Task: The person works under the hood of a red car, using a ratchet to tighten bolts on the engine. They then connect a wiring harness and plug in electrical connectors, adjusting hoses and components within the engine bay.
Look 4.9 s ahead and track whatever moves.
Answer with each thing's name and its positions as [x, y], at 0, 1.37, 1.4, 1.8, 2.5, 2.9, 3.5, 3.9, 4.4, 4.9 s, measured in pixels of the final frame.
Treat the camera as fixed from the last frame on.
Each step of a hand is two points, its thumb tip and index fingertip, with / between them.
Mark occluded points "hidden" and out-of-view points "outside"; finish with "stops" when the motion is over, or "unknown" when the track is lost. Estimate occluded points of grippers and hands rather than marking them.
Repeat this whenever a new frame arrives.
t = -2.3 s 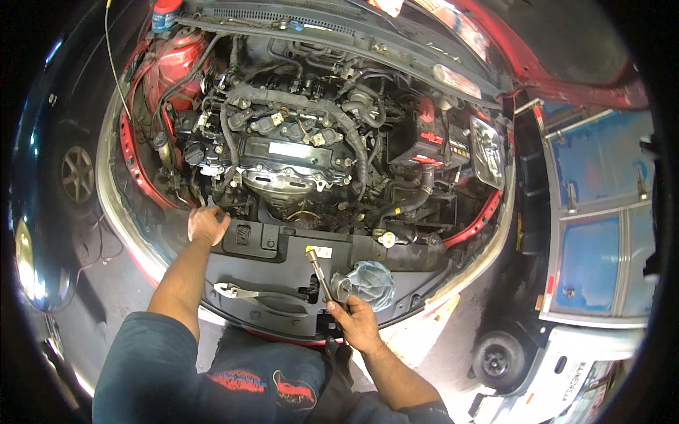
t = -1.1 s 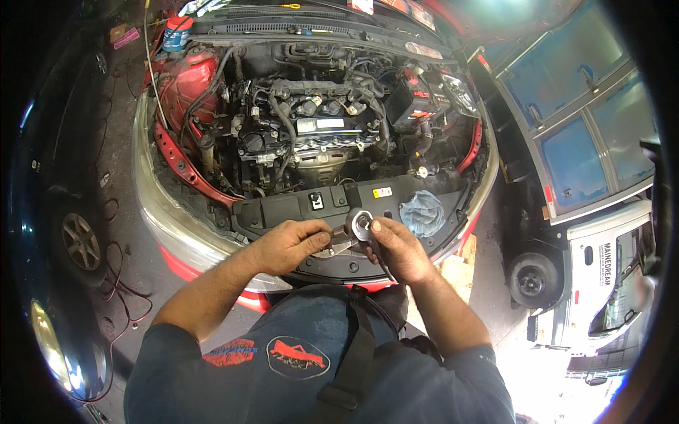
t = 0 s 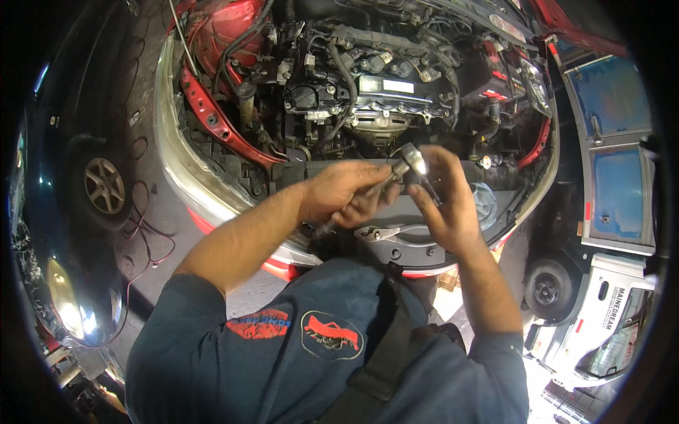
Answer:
chrome ratchet wrench: [423, 178] hidden hidden [404, 56] hidden hidden hidden hidden hidden [419, 16]
metal extension bar with socket: [380, 184] [356, 31] [356, 29] [354, 35] [350, 34] [355, 31] [352, 30] [352, 32] stops
left hand: [384, 162]/[383, 196] [341, 50]/[349, 31] [341, 49]/[350, 30] [339, 47]/[350, 31] [361, 27]/[352, 19] [363, 28]/[357, 17] [344, 45]/[348, 28] [341, 46]/[348, 32] [342, 46]/[347, 34] [355, 26]/[360, 19]
right hand: [409, 183]/[423, 142] [363, 24]/[366, 19] [365, 20]/[367, 17] [364, 17]/[360, 15] [349, 14]/[354, 6] [359, 15]/[361, 9] [362, 14]/[362, 10] [359, 14]/[361, 12] [356, 15]/[358, 13] [346, 14]/[355, 9]

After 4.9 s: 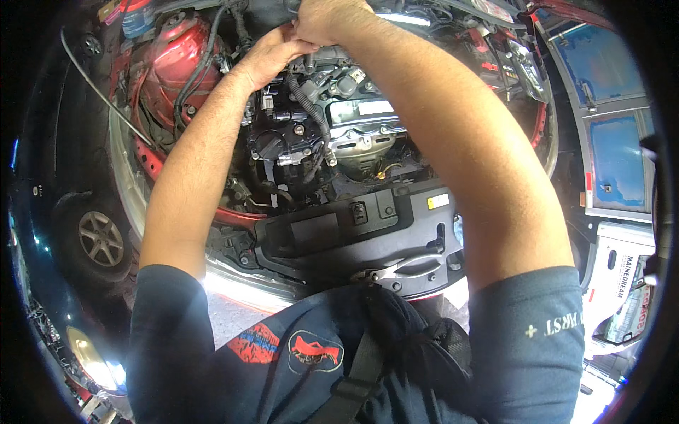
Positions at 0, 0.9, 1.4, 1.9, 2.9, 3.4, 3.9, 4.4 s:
chrome ratchet wrench: [390, 18] [351, 22] [413, 2] [454, 52] [432, 38] [449, 36] [443, 31] [478, 264]
metal extension bar with socket: [310, 59] [311, 52] [371, 39] [414, 56] hidden hidden hidden [436, 239]
left hand: [312, 47]/[319, 33] [300, 4]/[314, 7] outside [446, 19]/[438, 32] [419, 15]/[433, 38] [443, 21]/[438, 48] [434, 14]/[438, 41] [418, 245]/[406, 238]
right hand: [298, 33]/[309, 22] [341, 39]/[364, 34] [436, 19]/outside [459, 61]/[463, 47] [444, 55]/[442, 45] [445, 46]/[452, 42] [448, 49]/[453, 46] [486, 237]/[464, 238]

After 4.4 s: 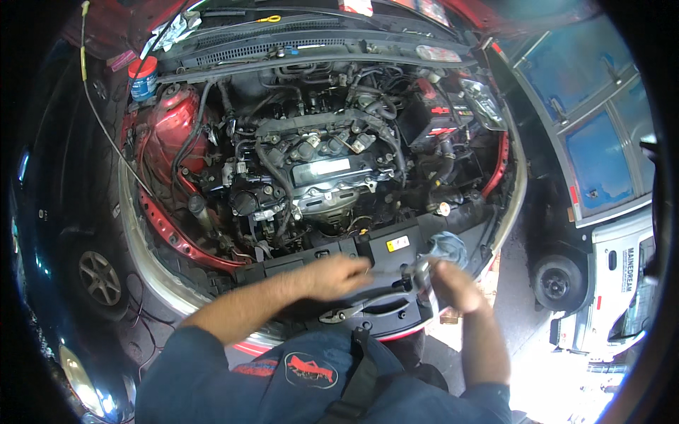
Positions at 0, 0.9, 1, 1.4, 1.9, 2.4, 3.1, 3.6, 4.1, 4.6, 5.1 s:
chrome ratchet wrench: [428, 289] [438, 330] [463, 322] [511, 153] [478, 98] [478, 100] [483, 104] stops
metal extension bar with socket: [386, 272] [446, 310] [467, 296] [506, 140] hidden hidden hidden hidden hidden hidden hidden
left hand: [370, 280]/[363, 276] [412, 308]/[412, 297] [379, 259]/[371, 251] [352, 246]/[331, 240] [368, 259]/[345, 243] [373, 261]/[346, 245] stops
right hand: [430, 263]/[415, 269] [451, 293]/[442, 295] [467, 277]/[459, 278] [503, 147]/[501, 136] [478, 108]/[474, 91] [482, 110]/[482, 91] [448, 221]/[439, 203] [431, 234]/[429, 221] [431, 234]/[429, 223] [429, 230]/[428, 217] [453, 204]/[456, 187]

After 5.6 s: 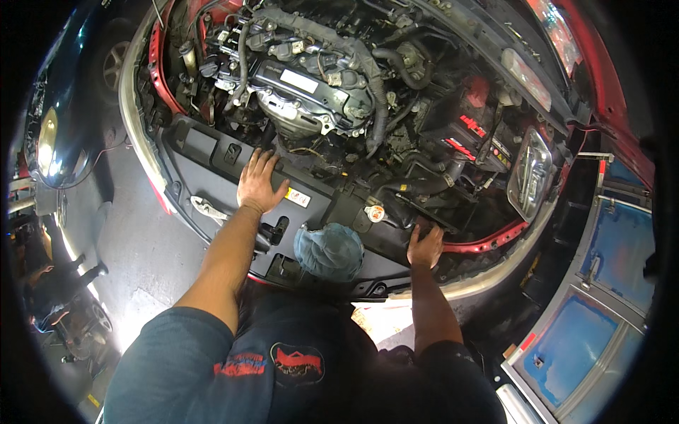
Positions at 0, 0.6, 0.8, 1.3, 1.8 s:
right hand: [417, 225]/[434, 226] [416, 225]/[431, 227] [416, 228]/[437, 223] [392, 248]/[419, 229] [393, 250]/[420, 230]

